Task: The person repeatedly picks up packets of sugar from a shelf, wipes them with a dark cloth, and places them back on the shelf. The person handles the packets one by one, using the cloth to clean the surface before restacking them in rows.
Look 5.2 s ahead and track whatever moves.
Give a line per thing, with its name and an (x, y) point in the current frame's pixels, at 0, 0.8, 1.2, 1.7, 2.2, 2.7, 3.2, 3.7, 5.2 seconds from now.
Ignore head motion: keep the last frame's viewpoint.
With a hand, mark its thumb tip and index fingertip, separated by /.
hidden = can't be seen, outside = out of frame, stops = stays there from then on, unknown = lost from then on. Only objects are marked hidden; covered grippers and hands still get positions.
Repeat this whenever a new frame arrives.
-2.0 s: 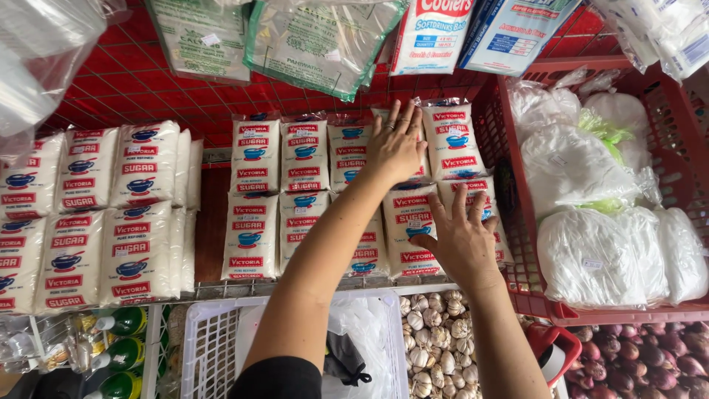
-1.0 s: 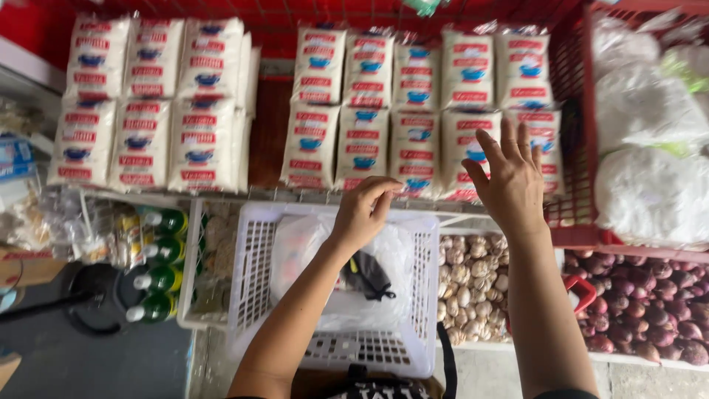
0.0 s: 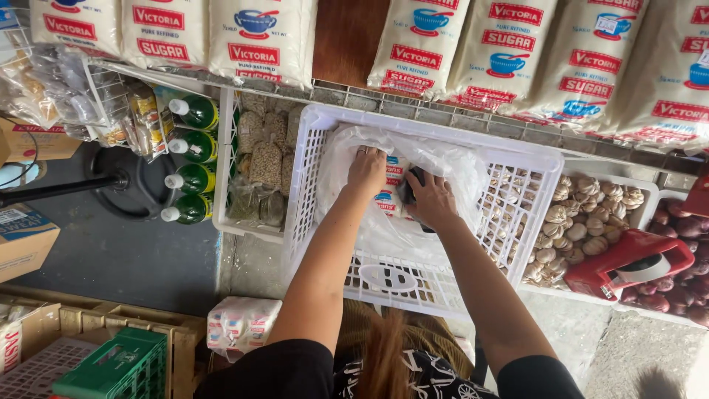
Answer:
dark gray cloth: (413, 191) (421, 204) (400, 169) (342, 205) (425, 179) (422, 195) (411, 156) (394, 137) (408, 195)
Victoria sugar packet: (387, 186) (373, 170) (374, 181) (352, 172) (338, 204) (392, 198) (343, 184) (355, 186) (400, 163)
left hand: (380, 163)/(385, 144) (380, 196)/(377, 174) (386, 201)/(367, 164) (287, 196)/(329, 139) (249, 225)/(318, 153) (317, 272)/(367, 183) (279, 182)/(339, 142) (300, 174)/(357, 130) (382, 183)/(366, 112)
right hand: (407, 208)/(406, 174) (417, 194)/(412, 168) (403, 163)/(396, 130) (366, 233)/(338, 196) (436, 198)/(418, 172) (426, 171)/(411, 143) (432, 170)/(404, 146) (389, 152)/(377, 99) (435, 147)/(388, 136)

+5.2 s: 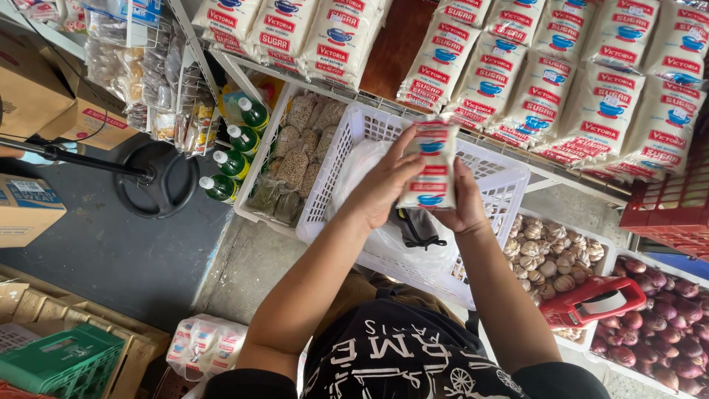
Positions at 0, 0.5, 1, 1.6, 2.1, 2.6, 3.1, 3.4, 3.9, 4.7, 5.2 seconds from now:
Victoria sugar packet: (430, 165) (434, 157) (448, 142) (440, 145) (447, 144) (474, 169) (532, 138) (550, 91) (564, 27) (563, 35) (569, 29)
left hand: (422, 162)/(414, 127) (418, 136)/(427, 143) (448, 128)/(444, 122) (447, 129)/(440, 123) (443, 135)/(444, 123) (468, 150)/(469, 147) (508, 147)/(504, 132) (535, 98)/(526, 79) (553, 38)/(549, 17) (550, 19)/(556, 2) (585, 45)/(594, 14)
right hand: (454, 158)/(420, 156) (460, 165)/(428, 153) (473, 154)/(449, 138) (455, 167)/(439, 147) (460, 176)/(461, 141) (483, 182)/(490, 135) (549, 146)/(551, 116) (577, 130)/(614, 84) (566, 143)/(600, 90) (564, 141)/(600, 86) (560, 142)/(598, 90)

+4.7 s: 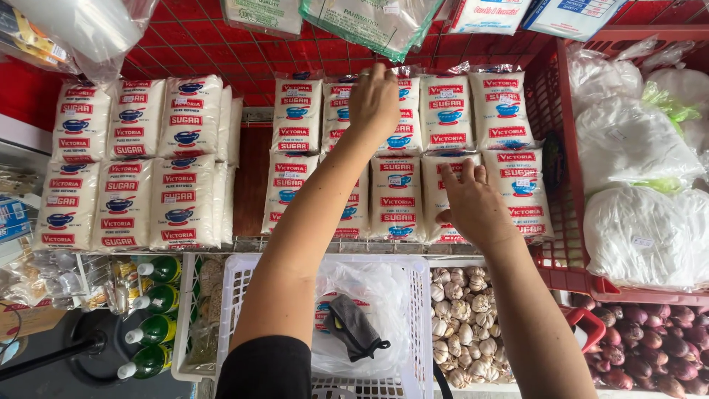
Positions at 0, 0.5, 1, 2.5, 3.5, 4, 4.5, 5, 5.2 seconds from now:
dark gray cloth: (354, 328) (354, 328) (354, 328) (388, 338) (380, 342) (278, 367) (253, 394) (288, 374) (255, 371)
Victoria sugar packet: (399, 114) (396, 117) (368, 139) stops
Victoria sugar packet: hidden hidden hidden (367, 315) (337, 350) (322, 348) (290, 340) (319, 367) (317, 362)
left hand: (384, 98)/(384, 79) (422, 119)/(419, 86) (374, 232)/(383, 211) (366, 316)/(357, 310) (336, 367)/(343, 340) (296, 341)/(313, 312) (264, 317)/(292, 298) (265, 341)/(305, 310) (258, 337)/(301, 305)
right hand: (437, 223)/(446, 162) (434, 225)/(446, 165) (440, 223)/(446, 167) (391, 334)/(393, 314) (393, 343)/(394, 306) (310, 385)/(286, 362) outside (296, 350)/(270, 338) (271, 392)/(242, 365)

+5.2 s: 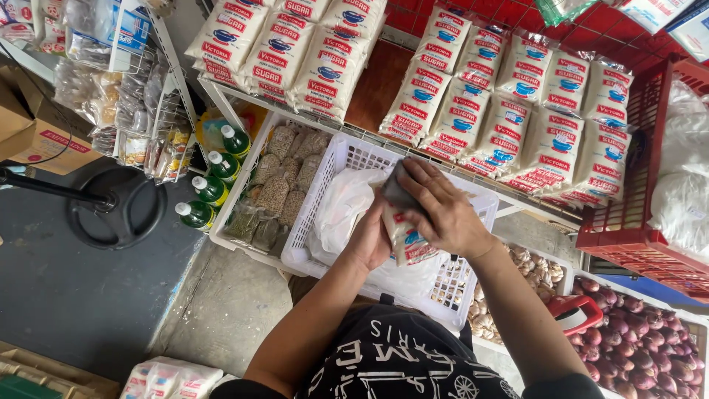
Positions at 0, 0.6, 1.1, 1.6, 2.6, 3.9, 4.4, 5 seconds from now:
dark gray cloth: (403, 191) (399, 188) (427, 214) (416, 263) (393, 220) (402, 257) stops
Victoria sugar packet: (409, 231) (395, 210) (390, 180) (438, 220) (388, 175) (433, 206) (414, 232) (405, 218)
left hand: (377, 191)/(406, 187) (372, 174)/(401, 164) (350, 156)/(384, 150) (445, 211)/(434, 150) (359, 162)/(395, 158) (388, 199)/(399, 216) (407, 210)/(405, 212) (408, 205)/(408, 193)
right hand: (406, 211)/(403, 178) (399, 208)/(402, 172) (430, 228)/(427, 212) (447, 201)/(431, 181) (402, 245)/(394, 215) (450, 187)/(432, 188) (422, 223)/(406, 213) (434, 233)/(437, 196)

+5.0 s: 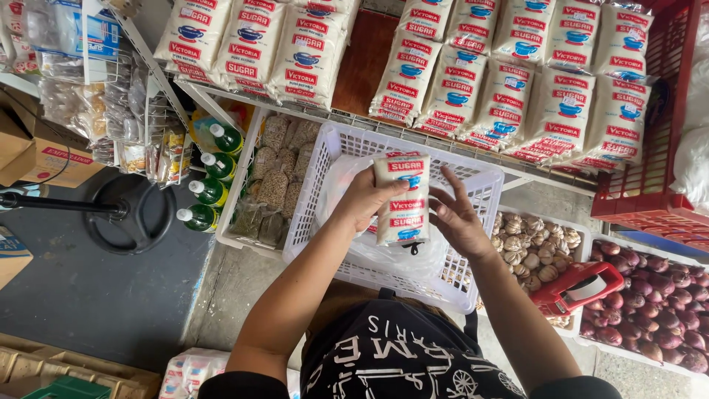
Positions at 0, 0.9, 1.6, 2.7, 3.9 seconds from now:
Victoria sugar packet: (402, 199) (418, 209) (478, 153) (505, 110) (515, 94)
left hand: (405, 184)/(405, 171) (407, 206)/(405, 194) (469, 160)/(460, 124) (500, 111)/(491, 71) (530, 146)/(552, 121)
right hand: (435, 212)/(436, 171) (433, 221)/(433, 180) (510, 188)/(523, 149) (538, 196)/(540, 173) (473, 206)/(469, 192)

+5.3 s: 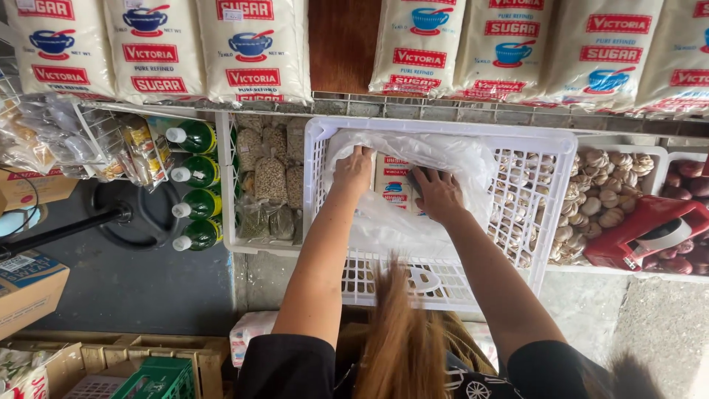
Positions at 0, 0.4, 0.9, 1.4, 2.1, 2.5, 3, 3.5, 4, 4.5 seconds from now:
dark gray cloth: (423, 182) (423, 184) (450, 187) (441, 161) (438, 214) (449, 197) (434, 189) (554, 154) (602, 175) (424, 197)
Victoria sugar packet: (392, 184) (389, 180) (385, 186) (410, 233) (386, 250) (477, 228) (460, 235) (469, 281) (417, 293) (412, 273)
left hand: (363, 168)/(372, 148) (376, 176)/(373, 164) (394, 199)/(376, 185) (409, 204)/(414, 161) (363, 225)/(372, 167) (458, 294)/(505, 259) (372, 241)/(418, 191) (384, 269)/(413, 204) (339, 250)/(386, 190) (381, 220)/(398, 159)
right hand: (419, 202)/(414, 168) (426, 196)/(414, 167) (461, 200)/(458, 148) (444, 172)/(454, 134) (445, 242)/(438, 231) (494, 172)/(462, 153) (505, 176)/(464, 160) (619, 154)/(573, 130) outside/(687, 110) (436, 225)/(448, 175)

